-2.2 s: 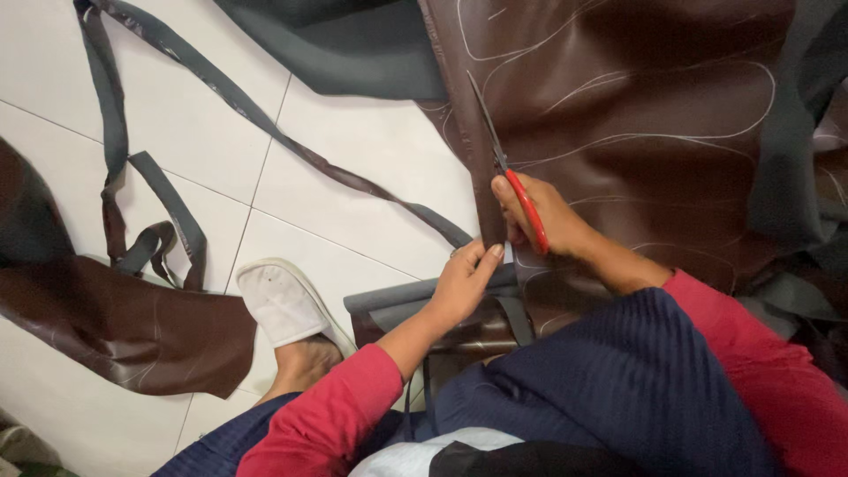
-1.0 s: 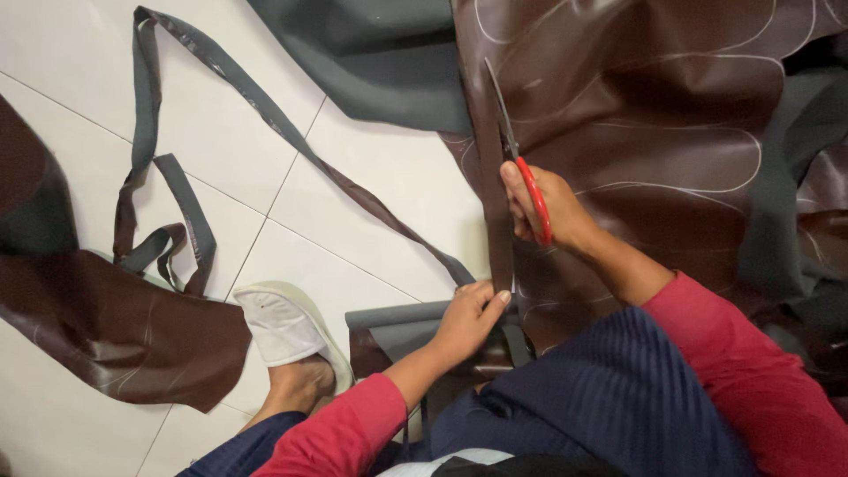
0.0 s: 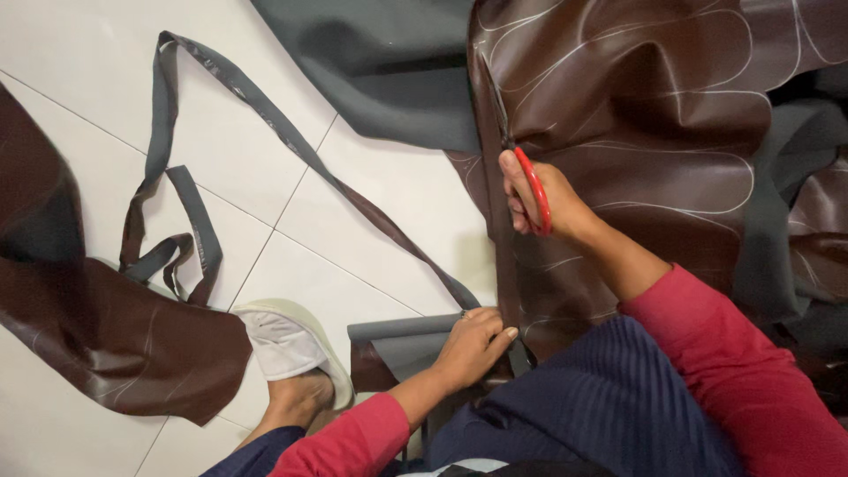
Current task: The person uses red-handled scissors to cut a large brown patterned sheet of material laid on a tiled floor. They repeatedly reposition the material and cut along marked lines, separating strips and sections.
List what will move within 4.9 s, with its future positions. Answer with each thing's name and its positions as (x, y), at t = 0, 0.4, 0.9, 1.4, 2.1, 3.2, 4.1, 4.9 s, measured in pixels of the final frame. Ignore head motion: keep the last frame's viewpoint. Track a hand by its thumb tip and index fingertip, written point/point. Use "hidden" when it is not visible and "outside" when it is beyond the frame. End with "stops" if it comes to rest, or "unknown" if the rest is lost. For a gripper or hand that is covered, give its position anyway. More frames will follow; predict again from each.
red-handled scissors: (514, 148) (511, 146) (546, 285) (733, 252) (679, 301) (697, 111) (529, 41) (473, 300)
large brown sheet with traced outlines: (623, 166) (620, 169) (609, 186) (606, 189) (596, 191) (444, 149) (371, 141) (324, 157)
long narrow grey-brown strip: (305, 151) (306, 155) (216, 89) (137, 44) (137, 44) (137, 44) (137, 44) hidden
left hand: (510, 333)/(496, 340) (506, 341)/(495, 341) (136, 80)/(118, 64) (525, 139)/(486, 112) (522, 296)/(482, 262) (179, 367)/(180, 312) (253, 136)/(250, 72) (336, 265)/(343, 249)
right hand: (505, 153)/(512, 196) (500, 150)/(513, 195) (525, 280)/(554, 272) (690, 251)/(723, 265) (644, 307)/(672, 307) (643, 125)/(671, 138) (526, 68)/(549, 33) (460, 311)/(467, 315)

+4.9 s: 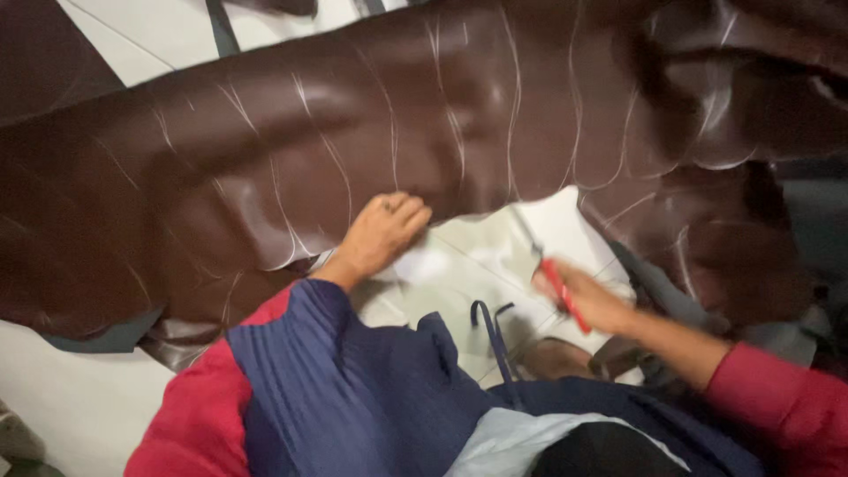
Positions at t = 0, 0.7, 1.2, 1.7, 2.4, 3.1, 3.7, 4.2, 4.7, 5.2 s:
red-handled scissors: (547, 268) (467, 262) (463, 263) (459, 268) (464, 248) (463, 253) (466, 228) (468, 224) (476, 222) (482, 204)
large brown sheet with traced outlines: (411, 119) (411, 139) (410, 144) (412, 141) (417, 137) (419, 139) (419, 129) (415, 129) stops
left hand: (415, 233)/(424, 217) (404, 228)/(419, 213) (401, 230)/(417, 215) (423, 236)/(420, 223) (444, 232)/(440, 230) (432, 229)/(425, 229) (437, 237)/(439, 221) (432, 235)/(433, 219) (422, 237)/(420, 221) (421, 236)/(419, 225)
right hand: (537, 278)/(538, 281) (464, 264)/(453, 291) (460, 265)/(451, 293) (453, 270)/(446, 304) (466, 248)/(448, 277) (462, 255)/(451, 286) (466, 232)/(452, 259) (470, 225)/(461, 258) (473, 227)/(472, 254) (478, 214)/(483, 236)

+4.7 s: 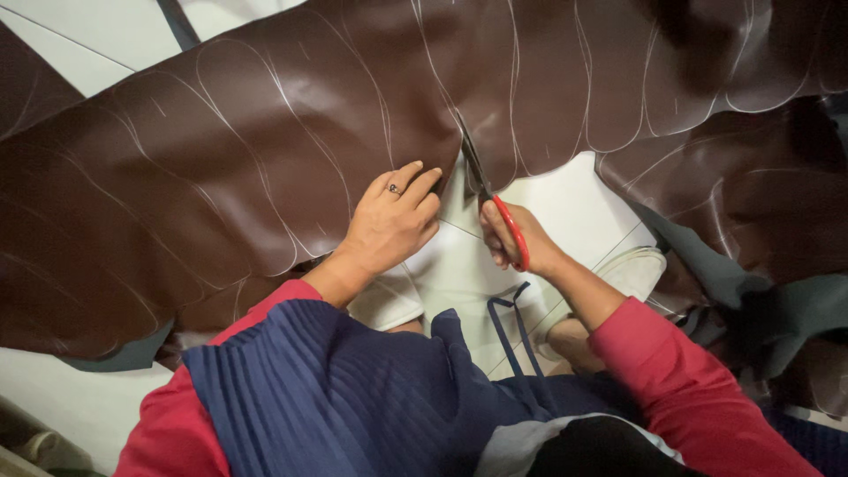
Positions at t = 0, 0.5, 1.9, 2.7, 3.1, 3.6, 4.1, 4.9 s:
red-handled scissors: (490, 196) (496, 176) (462, 136) (453, 139) (452, 141) (449, 141) (445, 112) (437, 84)
large brown sheet with traced outlines: (411, 99) (412, 101) (397, 95) (394, 98) (394, 98) (393, 97) (395, 96) (408, 86)
left hand: (433, 219)/(429, 202) (433, 219)/(428, 207) (417, 224)/(407, 216) (412, 223)/(402, 216) (412, 222)/(402, 214) (411, 223)/(402, 213) (409, 228)/(401, 218) (402, 236)/(394, 225)
right hand: (488, 202)/(489, 232) (492, 187)/(499, 211) (458, 143)/(464, 177) (450, 143)/(457, 182) (445, 144)/(454, 182) (440, 146)/(447, 182) (442, 117)/(442, 160) (433, 89)/(436, 136)

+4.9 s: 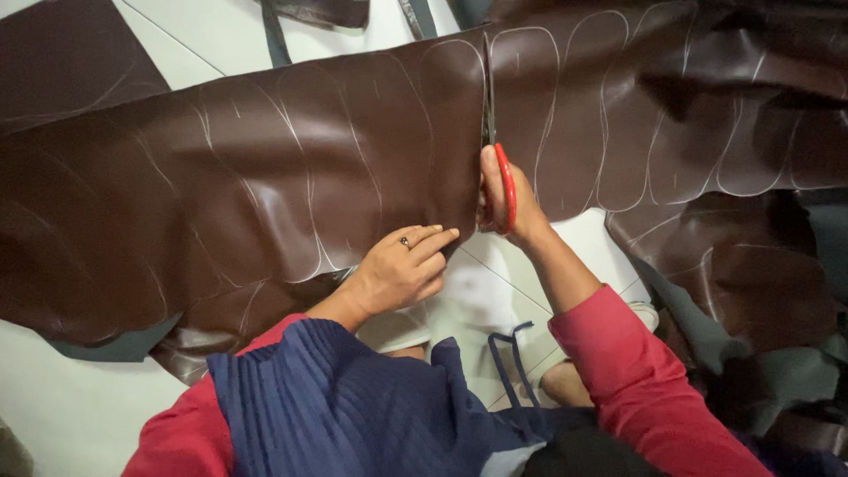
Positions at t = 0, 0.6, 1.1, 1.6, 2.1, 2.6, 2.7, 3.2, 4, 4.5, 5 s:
red-handled scissors: (494, 143) (499, 112) (486, 201) (615, 173) (807, 148) (827, 215) (804, 224) (709, 195) (652, 228) outside outside
large brown sheet with traced outlines: (457, 139) (650, 132) (650, 132) (686, 134) (632, 259) (641, 227) (651, 225) (612, 151) (621, 174) (652, 159) (681, 137)
brown panel with grey backing: hidden (259, 187) (134, 101) (194, 119) stops
left hand: (440, 272)/(436, 261) (432, 277)/(424, 267) (46, 143)/outside (542, 43)/outside (379, 350)/(385, 344) (702, 148)/(669, 125) (764, 160)/(723, 138) (519, 227)/(512, 209) (522, 261)/(515, 252) (603, 58)/(561, 75) unknown
right hand: (490, 147)/(483, 187) (492, 119)/(492, 161) (455, 199)/(493, 199) (584, 166)/(596, 185) (764, 141)/(782, 166) (807, 191)/(829, 215) (785, 200)/(797, 219) (676, 204)/(677, 205) (619, 247)/(645, 228) outside outside

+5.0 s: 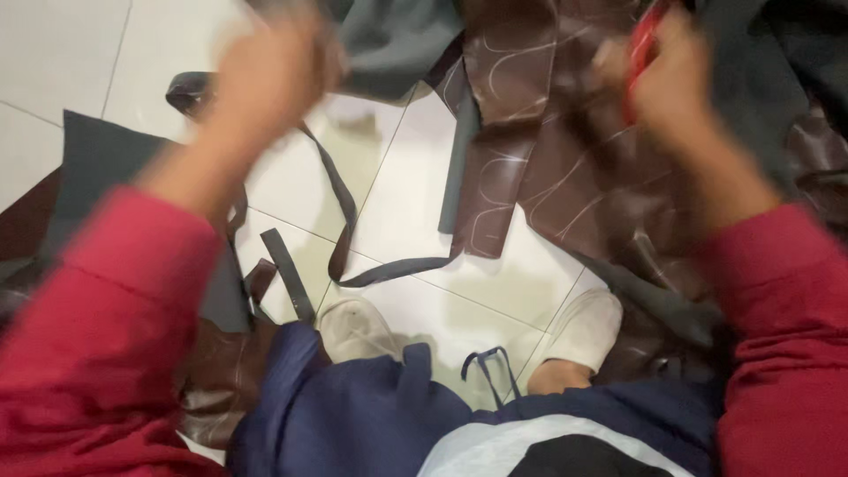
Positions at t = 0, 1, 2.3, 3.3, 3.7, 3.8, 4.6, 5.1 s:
red-handled scissors: (645, 46) (552, 190) hidden (448, 327) (419, 289) (417, 287) (413, 287) (413, 266)
large brown sheet with traced outlines: (556, 133) (561, 142) (551, 113) (524, 160) (516, 169) stops
long narrow grey-brown strip: (318, 166) (318, 166) (318, 166) (281, 168) (288, 180) stops
right hand: (603, 46)/(641, 42) (505, 183)/(524, 189) outside (443, 329)/(437, 349) (413, 291)/(412, 321) (411, 287)/(411, 319) (406, 290)/(411, 317) (406, 266)/(405, 293)

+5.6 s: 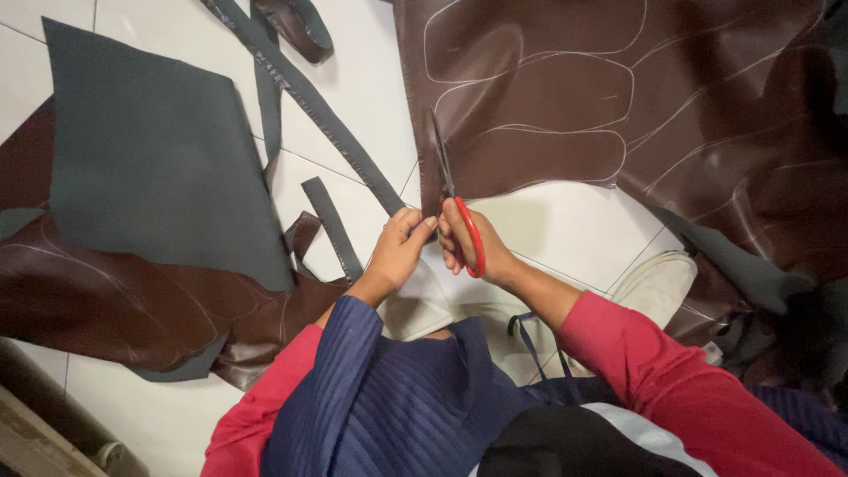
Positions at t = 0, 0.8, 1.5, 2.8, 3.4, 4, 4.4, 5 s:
red-handled scissors: (454, 199) (452, 168) (460, 150) (447, 109) (430, 89) (478, 198) (543, 295) (521, 277)
large brown sheet with traced outlines: (583, 106) (595, 94) (603, 88) (600, 52) (590, 39) (586, 44) (577, 78) (572, 132)
long narrow grey-brown strip: (315, 106) (314, 104) (316, 108) (320, 105) (315, 101) (251, 75) (271, 46) (310, 120)
left hand: (430, 222)/(421, 234) (434, 234)/(421, 246) (445, 249)/(432, 254) (451, 284)/(447, 274) (449, 291)/(441, 284) (164, 107)/(158, 111) (351, 115)/(312, 67) (431, 191)/(414, 186)
right hand: (452, 200)/(449, 236) (447, 171)/(450, 209) (451, 156)/(454, 195) (437, 113)/(446, 154) (420, 94)/(437, 139) (478, 204)/(493, 180) (555, 300)/(549, 282) (503, 290)/(509, 279)

